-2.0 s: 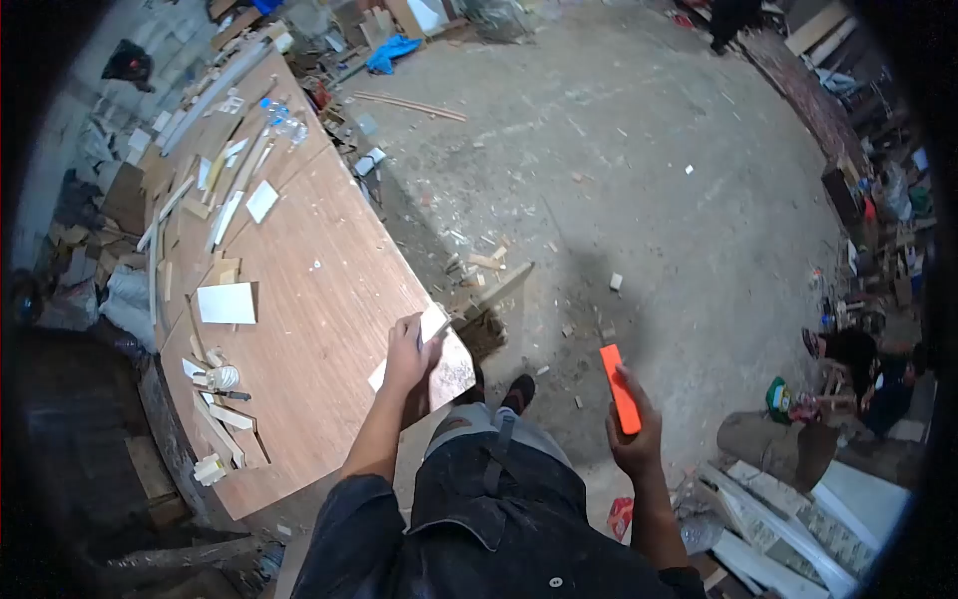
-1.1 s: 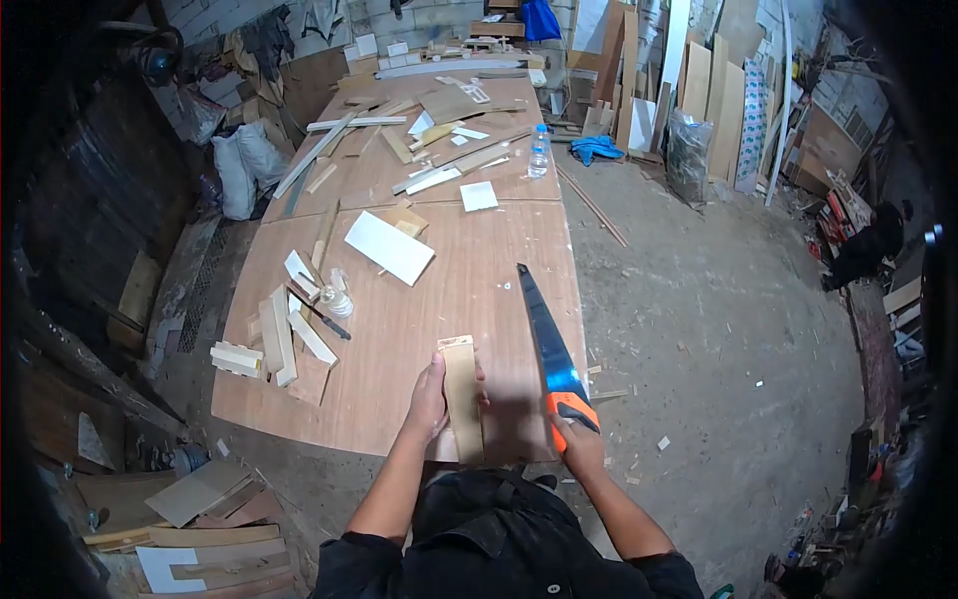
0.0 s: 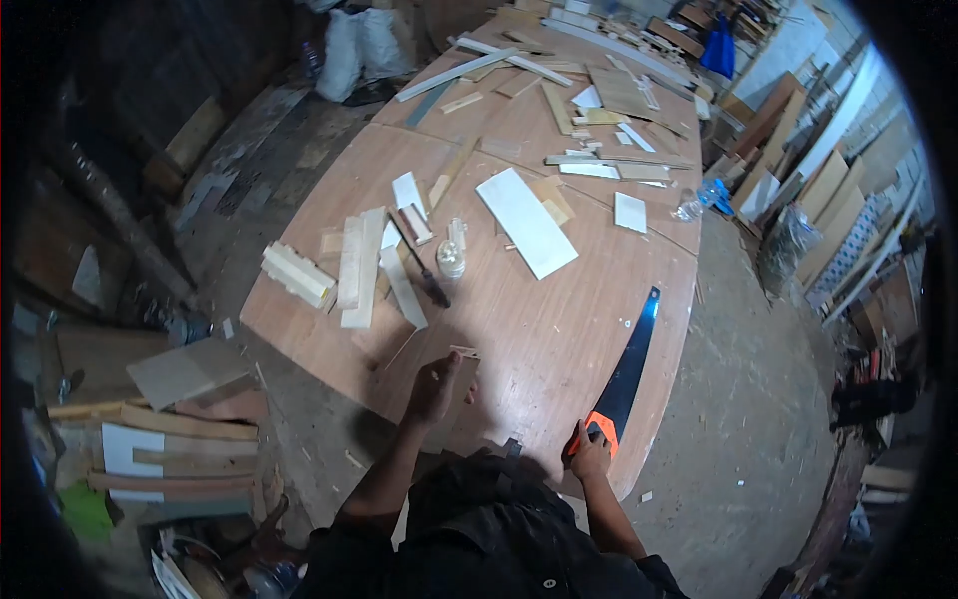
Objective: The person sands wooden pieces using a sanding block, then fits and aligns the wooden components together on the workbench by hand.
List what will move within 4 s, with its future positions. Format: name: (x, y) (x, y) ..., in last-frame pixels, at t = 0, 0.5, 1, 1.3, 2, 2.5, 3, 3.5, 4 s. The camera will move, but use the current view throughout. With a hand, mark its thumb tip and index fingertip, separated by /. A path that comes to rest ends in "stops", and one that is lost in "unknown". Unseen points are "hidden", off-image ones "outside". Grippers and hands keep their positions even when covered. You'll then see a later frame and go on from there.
short wooden plank with one white face: (457, 389) (502, 441) (524, 444) (503, 430) (391, 385) (336, 328) (286, 308) (286, 318) (304, 333)
sanding block wrapped in reddish sandpaper: (415, 225) (415, 225) (415, 225) (415, 225) (415, 225) (415, 225) (413, 219) (346, 209) (304, 273)
left hand: (451, 353)/(471, 375) (500, 443)/(497, 419) outside unknown
right hand: (578, 452)/(583, 420) (499, 479)/(509, 416) (509, 456)/(511, 424) (490, 444)/(498, 408) (379, 400)/(389, 365) (333, 346)/(338, 310) (402, 230)/(419, 201) (331, 223)/(343, 194) (283, 325)/(266, 286)

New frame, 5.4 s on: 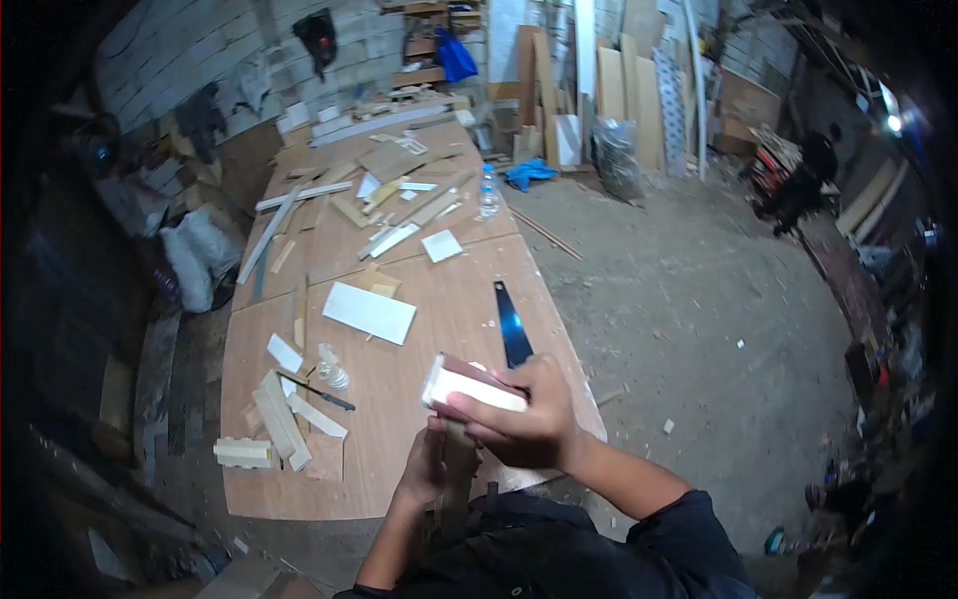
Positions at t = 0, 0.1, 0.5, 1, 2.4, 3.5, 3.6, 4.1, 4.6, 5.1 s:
short wooden plank with one white face: (458, 467) (479, 427) (514, 406) (502, 438) (481, 457) (540, 461) (566, 440) (609, 423) (640, 391) (649, 375)
sanding block wrapped in reddish sandpaper: (474, 389) (513, 346) (596, 346) (563, 388) (582, 425) (605, 413) (672, 376) (671, 391) (694, 346) (712, 357)
left hand: (419, 415)/(477, 427) (443, 400)/(497, 417) (495, 376)/(537, 397) (488, 392)/(532, 411) (462, 426)/(504, 460) (542, 420)/(566, 445) (551, 416)/(577, 435) (615, 402)/(621, 406) (642, 397)/(636, 391) (655, 381)/(643, 372)
right hand: (480, 414)/(466, 387) (508, 379)/(501, 349) (559, 382)/(568, 348) (540, 410)/(542, 385) (532, 455)/(541, 433) (599, 436)/(601, 417) (638, 410)/(649, 387) (670, 405)/(681, 384) (678, 373)/(693, 344) (709, 374)/(735, 332)

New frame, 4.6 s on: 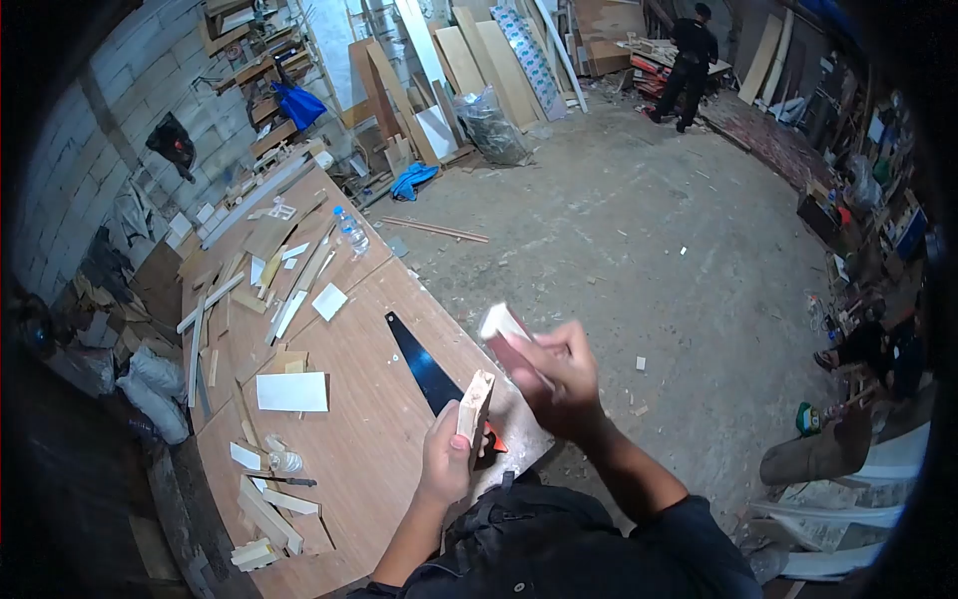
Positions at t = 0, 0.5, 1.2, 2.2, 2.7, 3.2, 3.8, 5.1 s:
short wooden plank with one white face: (472, 419) (479, 397) (468, 398) (471, 424) (445, 423) (447, 457) (443, 469) (437, 459)
sanding block wrapped in reddish sandpaper: (516, 347) (535, 358) (516, 354) (507, 375) (513, 368) (468, 387) (462, 406) (458, 383)
left hand: (456, 436)/(483, 411) (469, 412)/(485, 387) (458, 418)/(477, 391) (470, 441)/(474, 404) (421, 420)/(466, 412) (419, 412)/(471, 422) (420, 421)/(475, 427) (406, 445)/(460, 428)
right hand: (505, 388)/(500, 354) (532, 385)/(551, 318) (503, 390)/(520, 315) (515, 417)/(502, 355) (504, 411)/(514, 340) (485, 405)/(455, 377) (492, 398)/(454, 378) (461, 408)/(466, 348)

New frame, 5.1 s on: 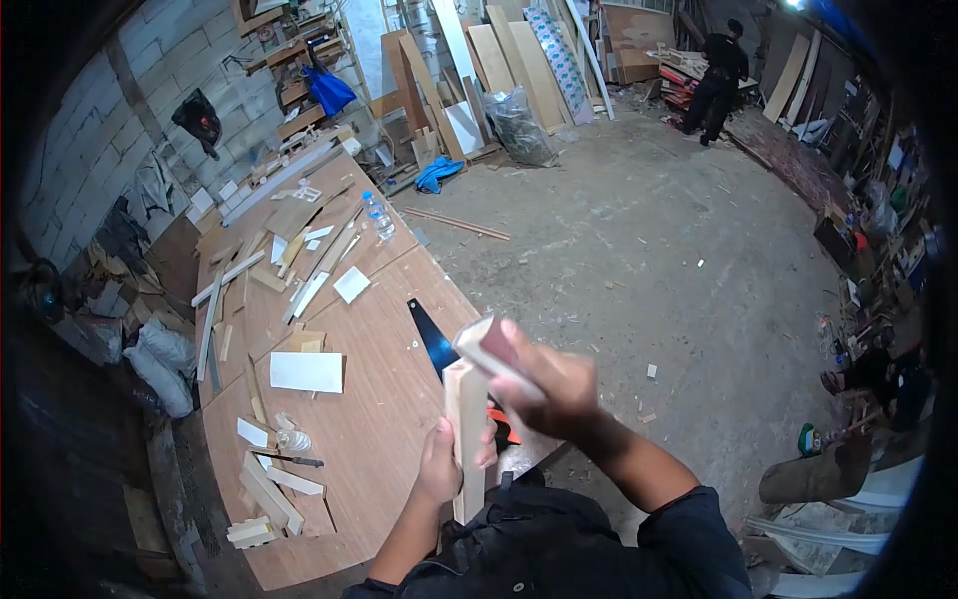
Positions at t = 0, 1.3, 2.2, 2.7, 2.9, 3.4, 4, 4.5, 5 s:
short wooden plank with one white face: (467, 437) (428, 441) (338, 482) (326, 505) (332, 495) (334, 498) (340, 492) (326, 493) (328, 474)
sanding block wrapped in reddish sandpaper: (500, 358) (515, 358) (341, 457) (318, 454) (310, 480) (306, 476) (313, 444) (286, 498) (300, 455)
left hand: (438, 420)/(490, 408) (394, 407)/(450, 402) (307, 474)/(349, 468) (316, 471)/(342, 465) (329, 479)/(347, 472) (337, 490)/(350, 474) (339, 493)/(349, 470) (333, 490)/(336, 466) (329, 483)/(332, 462)
right hand: (499, 384)/(511, 323) (503, 376)/(526, 307) (348, 482)/(337, 414) (332, 479)/(308, 422) (335, 498)/(291, 458) (337, 490)/(293, 451) (341, 478)/(297, 441) (310, 520)/(275, 470) (324, 482)/(287, 443)

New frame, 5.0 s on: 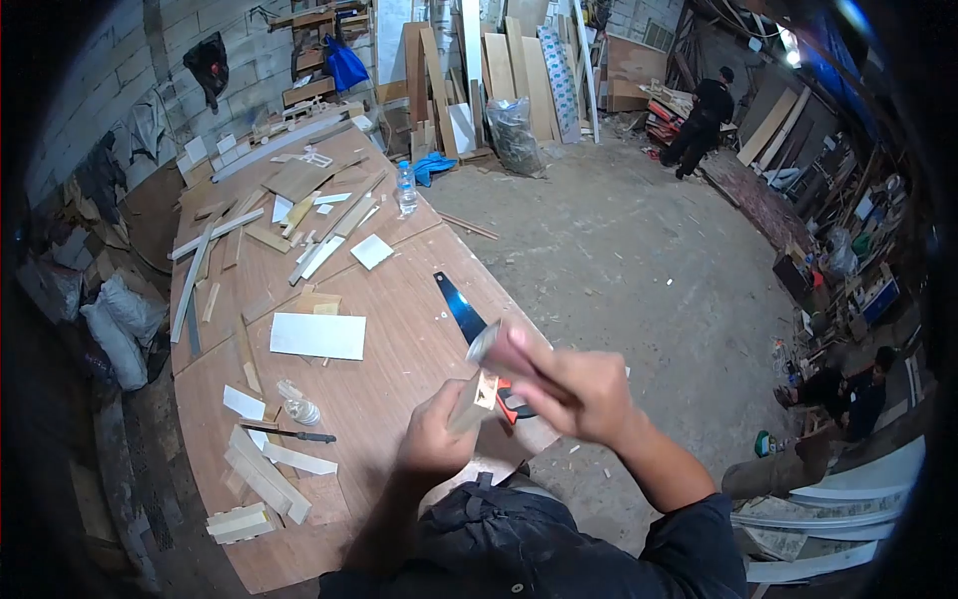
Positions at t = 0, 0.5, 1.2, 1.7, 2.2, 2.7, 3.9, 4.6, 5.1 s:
short wooden plank with one white face: (472, 407) (489, 408) (496, 415) (502, 419) (504, 400) (545, 416) (642, 452) (631, 460) (623, 455)
sanding block wrapped in reddish sandpaper: (512, 359) (549, 349) (543, 380) (552, 385) (569, 417) (602, 477) (747, 433) (720, 411) (706, 536)
left hand: (472, 417)/(479, 392) (495, 412)/(495, 400) (500, 419)/(510, 388) (509, 423)/(516, 396) (510, 414)/(516, 391) (557, 436)/(560, 402) (655, 455)/(653, 431) (631, 476)/(633, 447) (626, 477)/(625, 447)
right hand: (523, 394)/(516, 338) (543, 383)/(553, 318) (550, 405)/(548, 346) (558, 407)/(555, 349) (578, 452)/(572, 407) (613, 468)/(614, 432) (739, 458)/(754, 425) (714, 440)/(724, 402) (703, 531)/(712, 534)

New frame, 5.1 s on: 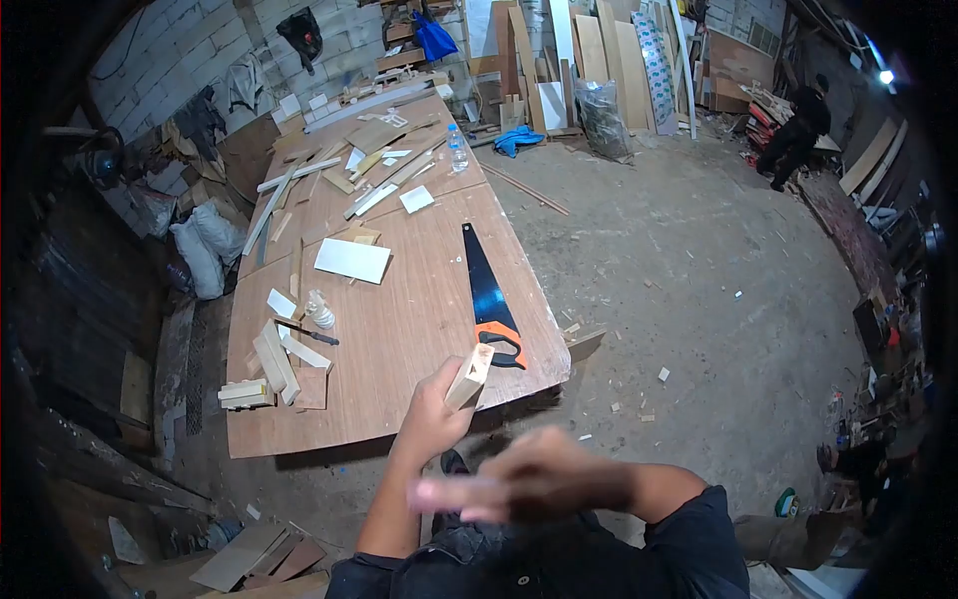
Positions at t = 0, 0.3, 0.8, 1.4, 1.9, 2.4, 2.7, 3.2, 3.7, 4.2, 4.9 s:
short wooden plank with one white face: (469, 379) (482, 400) (469, 394) (480, 386) (454, 407) (468, 393) (469, 398) (403, 393) (356, 371) (326, 371) (351, 372)
sanding block wrapped in reddish sandpaper: (464, 496) (526, 362) (507, 414) (461, 521) (602, 365) (574, 361) (523, 358) (420, 362) (363, 346) (369, 324) (537, 363)
left hand: (465, 404)/(475, 372) (477, 414)/(490, 380) (472, 413)/(479, 382) (482, 409)/(485, 382) (484, 405)/(460, 364) (485, 394)/(476, 373) (491, 396)/(467, 378) (421, 387)/(406, 369) (381, 365)/(363, 348) (336, 370)/(325, 361) (361, 369)/(361, 361)
right hand: (489, 501)/(445, 484) (527, 394)/(519, 329) (515, 451)/(502, 402) (488, 513)/(445, 486) (583, 402)/(610, 322) (559, 392)/(580, 319) (518, 393)/(528, 320) (444, 382)/(422, 327) (382, 359)/(364, 308) (370, 347)/(367, 306) (527, 366)/(545, 361)

